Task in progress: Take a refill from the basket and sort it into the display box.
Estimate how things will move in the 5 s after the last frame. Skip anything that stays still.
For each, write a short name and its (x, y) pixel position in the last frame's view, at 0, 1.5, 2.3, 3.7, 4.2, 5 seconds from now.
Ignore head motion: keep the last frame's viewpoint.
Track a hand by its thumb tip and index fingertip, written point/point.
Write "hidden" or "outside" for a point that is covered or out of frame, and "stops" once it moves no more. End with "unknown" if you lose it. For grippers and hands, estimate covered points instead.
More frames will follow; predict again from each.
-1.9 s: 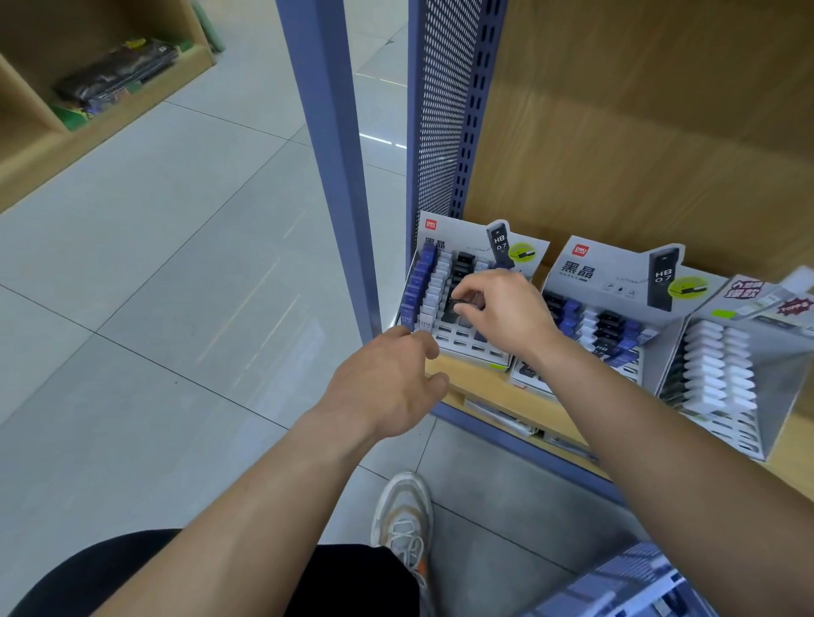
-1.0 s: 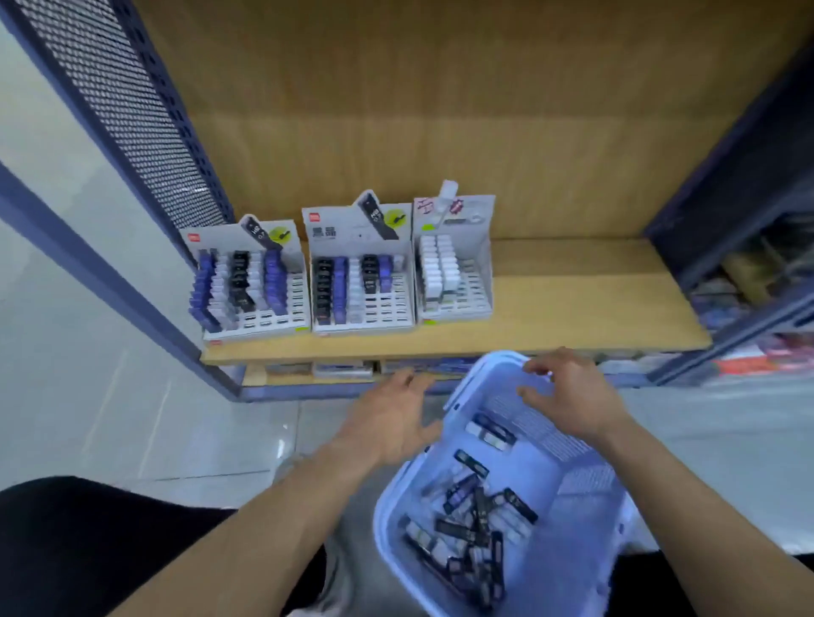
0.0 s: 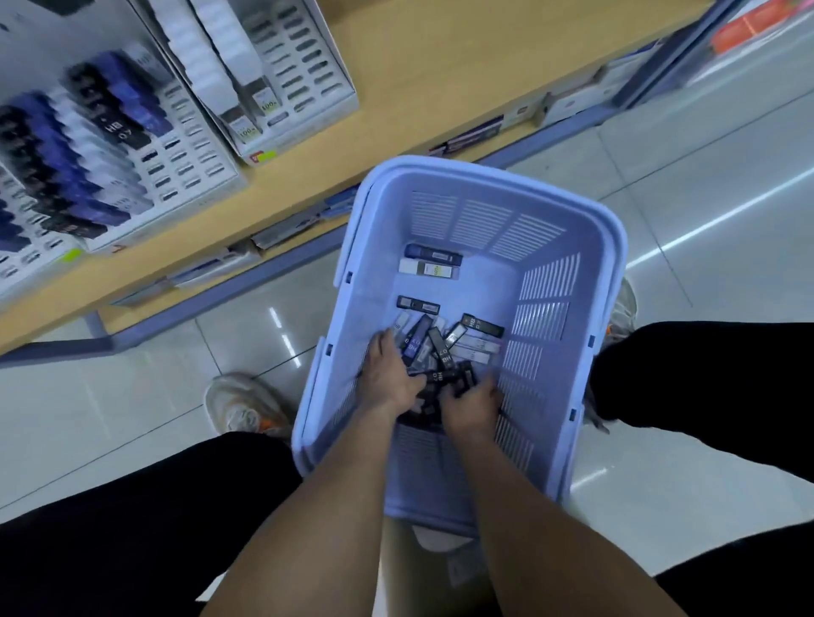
bunch of pencil lead refill cases: (432, 356) (440, 338) (434, 324) (431, 328) (430, 324) (446, 308)
left hand: (422, 376)/(386, 327) (443, 352)/(408, 327) (440, 345)/(417, 325) (442, 325)/(414, 314) (445, 329)/(421, 315) (463, 302)/(451, 296)
right hand: (447, 391)/(493, 372) (460, 337)/(487, 307) (452, 348)/(458, 325) (443, 343)/(436, 343) (470, 339)/(443, 309) (468, 309)/(465, 306)

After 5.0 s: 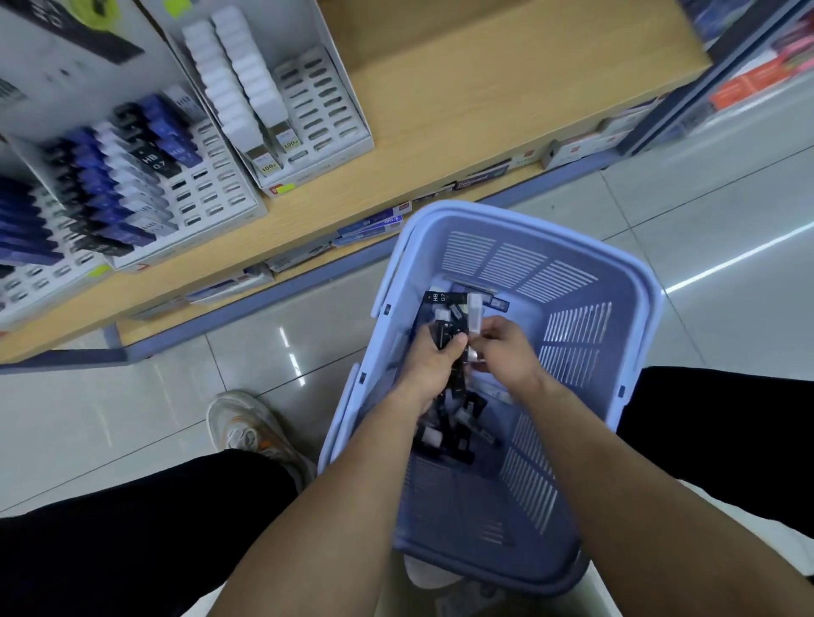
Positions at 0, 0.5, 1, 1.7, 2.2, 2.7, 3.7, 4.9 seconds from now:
bunch of pencil lead refill cases: (448, 338) (432, 317) (268, 340) outside outside outside outside outside
clear refill case: (474, 318) (522, 263) (427, 286) (94, 168) outside outside outside outside
left hand: (465, 333)/(453, 327) (455, 288)/(439, 275) (302, 290)/(265, 246) outside outside outside outside outside
right hand: (469, 340)/(466, 336) (539, 245)/(477, 272) (399, 271)/(336, 229) (42, 143)/outside outside outside outside outside

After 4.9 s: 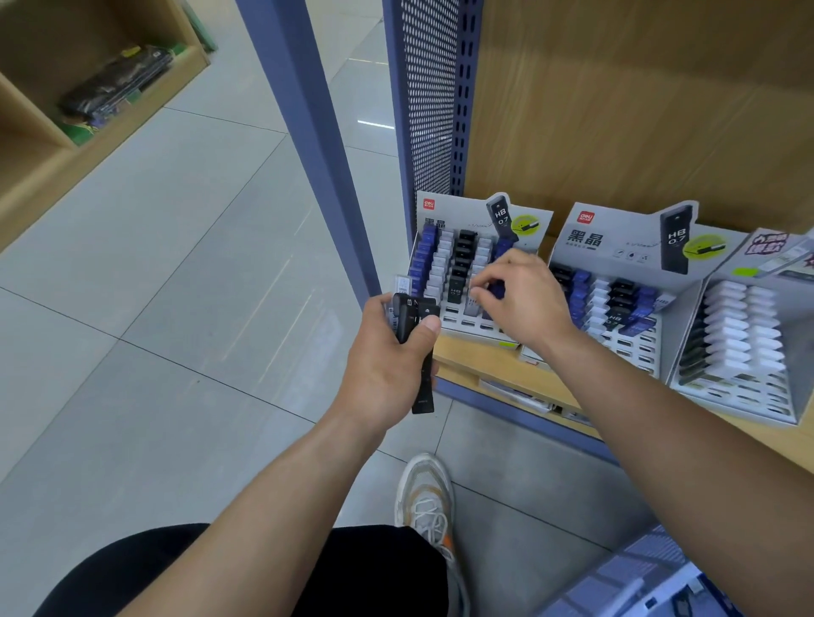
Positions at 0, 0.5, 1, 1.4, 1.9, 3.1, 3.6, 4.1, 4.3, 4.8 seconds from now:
bunch of pencil lead refill cases: (416, 337) (477, 342) (538, 333) (559, 340) (561, 341) (540, 359) (545, 353) (568, 351) (576, 356) (557, 351)
black refill case: hidden (483, 312) (551, 304) (579, 276) (597, 269) (626, 316) (618, 322) hidden hidden hidden
black refill case: hidden hidden hidden hidden hidden hidden hidden (587, 344) (598, 346) (653, 318)
left hand: (431, 311)/(415, 298) (507, 315)/(489, 298) (574, 309)/(564, 312) (593, 296)/(581, 291) (598, 300)/(586, 295) (560, 337)/(550, 333) (569, 327)/(559, 322) (593, 323)/(587, 322) (604, 326)/(596, 328) (581, 328)/(584, 322)
right hand: (475, 286)/(473, 284) (505, 314)/(499, 326) (566, 303)/(563, 320) (604, 295)/(603, 310) (623, 299)/(632, 292) (635, 310)/(634, 299) (628, 313)/(618, 308) (613, 322)/(600, 327) (611, 338)/(599, 338) (688, 298)/(676, 300)

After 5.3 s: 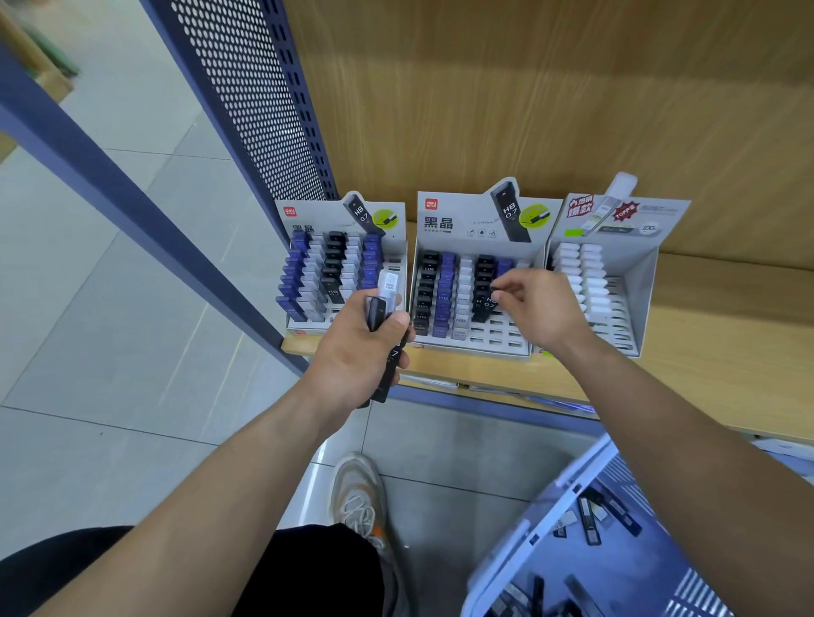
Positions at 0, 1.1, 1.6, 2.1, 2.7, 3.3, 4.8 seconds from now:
bunch of pencil lead refill cases: (384, 331) (403, 332) (380, 327) (369, 325) (374, 335) (384, 348) (336, 323)
black refill case: (388, 371) (413, 365) (458, 329) (484, 316) (481, 319) hidden hidden
clear refill case: hidden hidden (390, 293) (378, 303) (386, 303) (410, 309) (390, 298)
black refill case: hidden hidden (375, 343) (361, 345) (367, 352) (376, 359) (335, 327)
left hand: (400, 305)/(402, 297) (423, 306)/(421, 305) (402, 301)/(399, 306) (396, 315)/(394, 315) (393, 318)/(403, 304) (415, 325)/(431, 317) (357, 317)/(366, 309)
right hand: (498, 290)/(494, 285) (427, 340)/(425, 326) (482, 308)/(468, 300) (497, 297)/(492, 293) (485, 311)/(480, 306) (421, 286)/(413, 283) (404, 277)/(387, 267)

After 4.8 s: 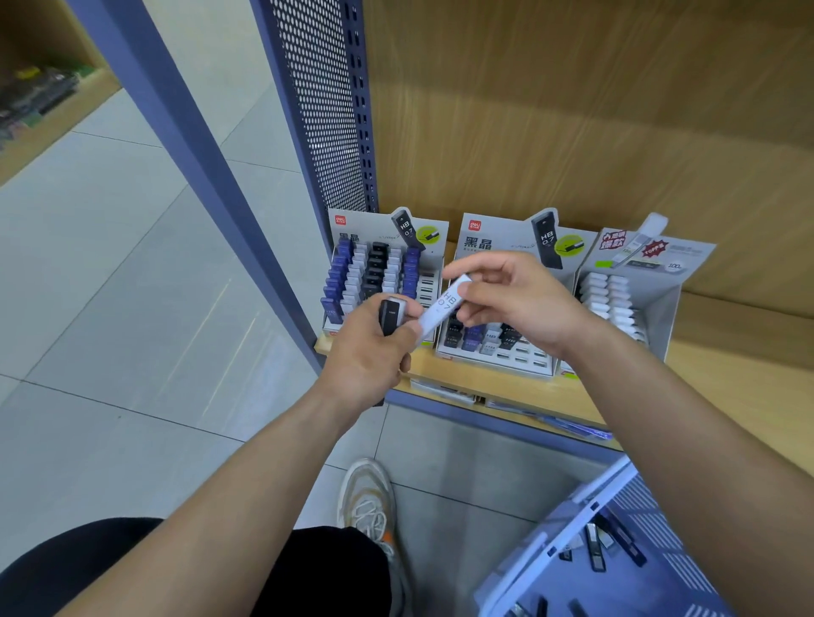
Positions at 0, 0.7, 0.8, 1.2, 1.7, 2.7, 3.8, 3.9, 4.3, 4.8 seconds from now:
bunch of pencil lead refill cases: (390, 324) (319, 350) (322, 344) (332, 331) (334, 334) hidden hidden hidden hidden hidden
clear refill case: (443, 307) (398, 305) (395, 308) (393, 313) (386, 317) hidden (386, 315) stops
black refill case: (389, 328) (317, 369) (323, 360) (332, 332) (333, 344) (378, 332) (366, 301) (366, 302) (368, 305) hidden
clear refill case: hidden hidden hidden hidden (322, 317) (334, 308) (307, 319) (308, 318) (309, 314) (341, 318)
left hand: (411, 321)/(420, 314) (332, 342)/(343, 332) (336, 334)/(345, 327) (349, 320)/(350, 318) (332, 321)/(352, 318) (362, 307)/(366, 319) (309, 326)/(325, 316) (310, 323)/(323, 311) (311, 319)/(320, 306) (344, 318)/(348, 310)
right hand: (457, 288)/(443, 278) (406, 291)/(400, 283) (403, 296)/(395, 289) (399, 297)/(393, 290) (380, 305)/(377, 308) (371, 325)/(371, 317) (368, 287)/(362, 282) (370, 287)/(364, 281) (362, 291)/(358, 286) (373, 282)/(356, 273)

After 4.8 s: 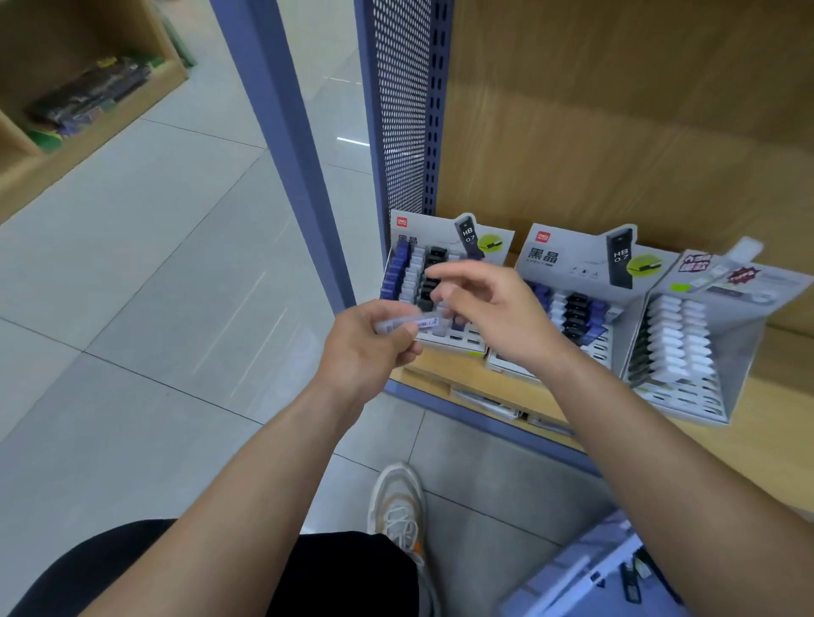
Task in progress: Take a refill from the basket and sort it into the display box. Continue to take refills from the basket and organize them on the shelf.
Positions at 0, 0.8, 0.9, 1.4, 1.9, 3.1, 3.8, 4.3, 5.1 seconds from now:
clear refill case: (408, 323) (586, 328) (599, 330) (624, 342) (623, 348) (615, 322) (615, 322) (615, 322) hidden
left hand: (411, 324)/(414, 316) (580, 321)/(584, 328) (595, 323)/(600, 330) (549, 376)/(538, 344) (534, 397)/(526, 365) (576, 392)/(570, 364) (697, 592)/(699, 551) outside/(585, 614) outside
right hand: (444, 290)/(427, 279) (612, 350)/(591, 351) (621, 349)/(601, 349) (647, 330)/(644, 323) (646, 339)/(639, 333) (635, 316)/(623, 319) outside/(813, 543) outside outside

